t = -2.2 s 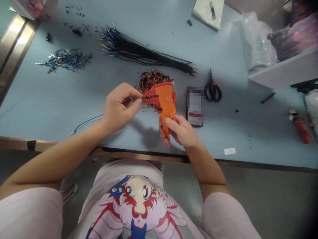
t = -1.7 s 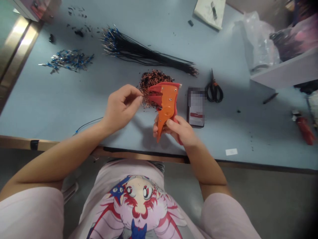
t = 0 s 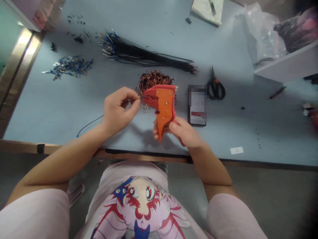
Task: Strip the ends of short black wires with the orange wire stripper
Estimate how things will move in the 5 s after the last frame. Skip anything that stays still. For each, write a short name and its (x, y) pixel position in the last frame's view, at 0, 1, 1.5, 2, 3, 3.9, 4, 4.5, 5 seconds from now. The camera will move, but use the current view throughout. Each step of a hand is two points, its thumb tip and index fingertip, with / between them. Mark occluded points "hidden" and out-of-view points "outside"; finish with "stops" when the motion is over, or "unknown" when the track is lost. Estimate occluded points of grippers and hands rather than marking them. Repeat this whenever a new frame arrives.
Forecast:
orange wire stripper: (165, 108) (142, 132) (148, 131) (148, 131) (148, 131) (148, 131) (148, 131) (148, 131) (145, 132)
short black wire with blue connector: (103, 116) (102, 106) (115, 108) (115, 111) (113, 114) (106, 128) (97, 132) (103, 114) (103, 117)
left hand: (138, 100)/(138, 103) (142, 103)/(142, 105) (152, 118)/(151, 119) (157, 122)/(152, 123) (155, 117)/(153, 118) (155, 120)/(153, 120) (153, 118)/(153, 120) (140, 102)/(144, 103) (142, 102)/(143, 104)
right hand: (169, 123)/(157, 125) (145, 139)/(145, 126) (159, 119)/(156, 121) (158, 121)/(156, 124) (159, 119)/(154, 114) (161, 120)/(160, 124) (161, 120)/(160, 124) (152, 139)/(154, 128) (155, 143)/(150, 125)

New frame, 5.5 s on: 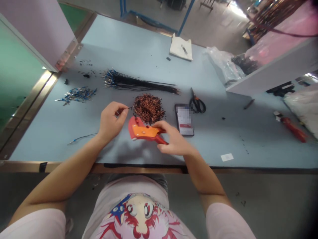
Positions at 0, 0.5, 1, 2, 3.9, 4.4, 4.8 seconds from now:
orange wire stripper: (148, 133) (151, 119) (153, 125) (154, 128) hidden hidden (178, 116)
short black wire with blue connector: (96, 133) (101, 134) (63, 129) (61, 117) (125, 126) (116, 122) (112, 120)
left hand: (126, 110)/(128, 111) (132, 115)/(134, 115) (70, 92)/(74, 90) (92, 92)/(95, 93) (155, 129)/(155, 128) (149, 119)/(147, 119) (143, 114)/(143, 114)
right hand: (158, 145)/(151, 129) (164, 131)/(152, 127) (158, 137)/(149, 132) (154, 139)/(148, 133) unknown

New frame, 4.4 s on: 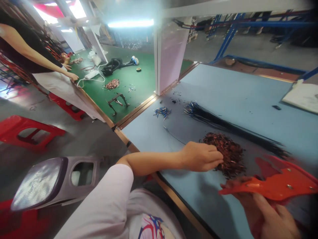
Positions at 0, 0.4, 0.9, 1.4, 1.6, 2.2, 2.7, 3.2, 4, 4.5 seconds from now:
orange wire stripper: hidden (290, 191) (241, 182) (243, 184) (243, 183) (244, 185) (246, 187) (250, 184) (207, 184) (215, 187)
short black wire with blue connector: (183, 143) (179, 140) (181, 137) (184, 143) (184, 145) (184, 145) (184, 146) (184, 145) (182, 137) (194, 149)
left hand: (224, 163)/(217, 160) (215, 152)/(214, 151) (210, 146)/(212, 147) (215, 154)/(216, 157) (216, 157)/(216, 160) (216, 159)/(216, 162) (217, 161)/(216, 163) (217, 159)/(219, 161) (213, 146)/(215, 149) (229, 179)/(226, 180)

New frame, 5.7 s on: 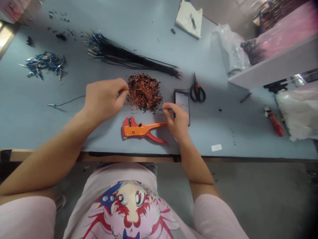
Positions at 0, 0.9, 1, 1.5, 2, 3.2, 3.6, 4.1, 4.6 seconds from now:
orange wire stripper: (142, 131) (142, 131) (142, 131) (142, 131) (163, 107) (160, 117) (161, 117) (160, 116) (161, 108)
short black wire with blue connector: (84, 96) (95, 104) (95, 103) (94, 103) (95, 111) (114, 119) (115, 119) (114, 120) (100, 112)
left hand: (126, 92)/(126, 92) (130, 94)/(133, 95) (129, 94)/(132, 94) (128, 93)/(130, 94) (130, 90)/(132, 93) (150, 117)/(157, 121) (149, 118)/(157, 121) (149, 118)/(157, 120) (135, 103)/(138, 103)
right hand: (168, 111)/(163, 109) (155, 122)/(156, 122) (152, 126)/(154, 125) (147, 142)/(146, 126) (169, 117)/(156, 114) (169, 123)/(155, 129) (168, 123)/(156, 130) (166, 121)/(159, 132) (168, 117)/(155, 117)

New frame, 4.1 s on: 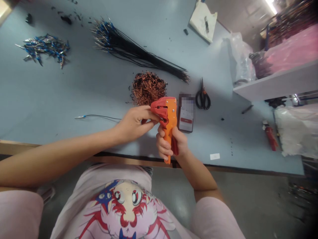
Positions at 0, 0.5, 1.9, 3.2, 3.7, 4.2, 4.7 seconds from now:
orange wire stripper: (169, 122) (170, 113) (169, 119) (173, 118) (155, 132) (148, 139) (148, 139)
short black wire with blue connector: (117, 119) (101, 109) (107, 108) (107, 108) (93, 99) (114, 107) (118, 110)
left hand: (155, 121)/(163, 124) (140, 103)/(143, 103) (146, 105)/(148, 107) (146, 105)/(146, 108) (132, 82)/(136, 85) (151, 115)/(150, 118) (150, 118)/(148, 121)
right hand: (173, 127)/(163, 136) (175, 122)/(160, 120) (167, 134)/(158, 127) (174, 133)/(161, 128) (156, 142)/(157, 131) (160, 127)/(165, 117) (172, 124)/(168, 126)

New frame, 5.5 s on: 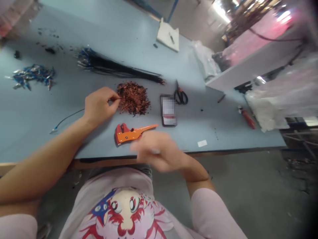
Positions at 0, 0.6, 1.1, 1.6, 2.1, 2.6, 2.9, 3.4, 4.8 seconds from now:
orange wire stripper: (133, 135) (133, 135) (133, 135) (135, 128) (146, 110) (146, 112) (147, 112) (147, 113) (132, 134)
short black wire with blue connector: (83, 110) (81, 111) (79, 112) (74, 118) (82, 109) (89, 111) (89, 111) (90, 111) (103, 113)
left hand: (117, 100)/(118, 100) (117, 100)/(118, 100) (113, 95)/(115, 95) (107, 88)/(109, 89) (120, 99)/(122, 101) (126, 104)/(128, 106) (126, 104)/(128, 107) (126, 107)/(128, 111) (135, 118)/(133, 121)

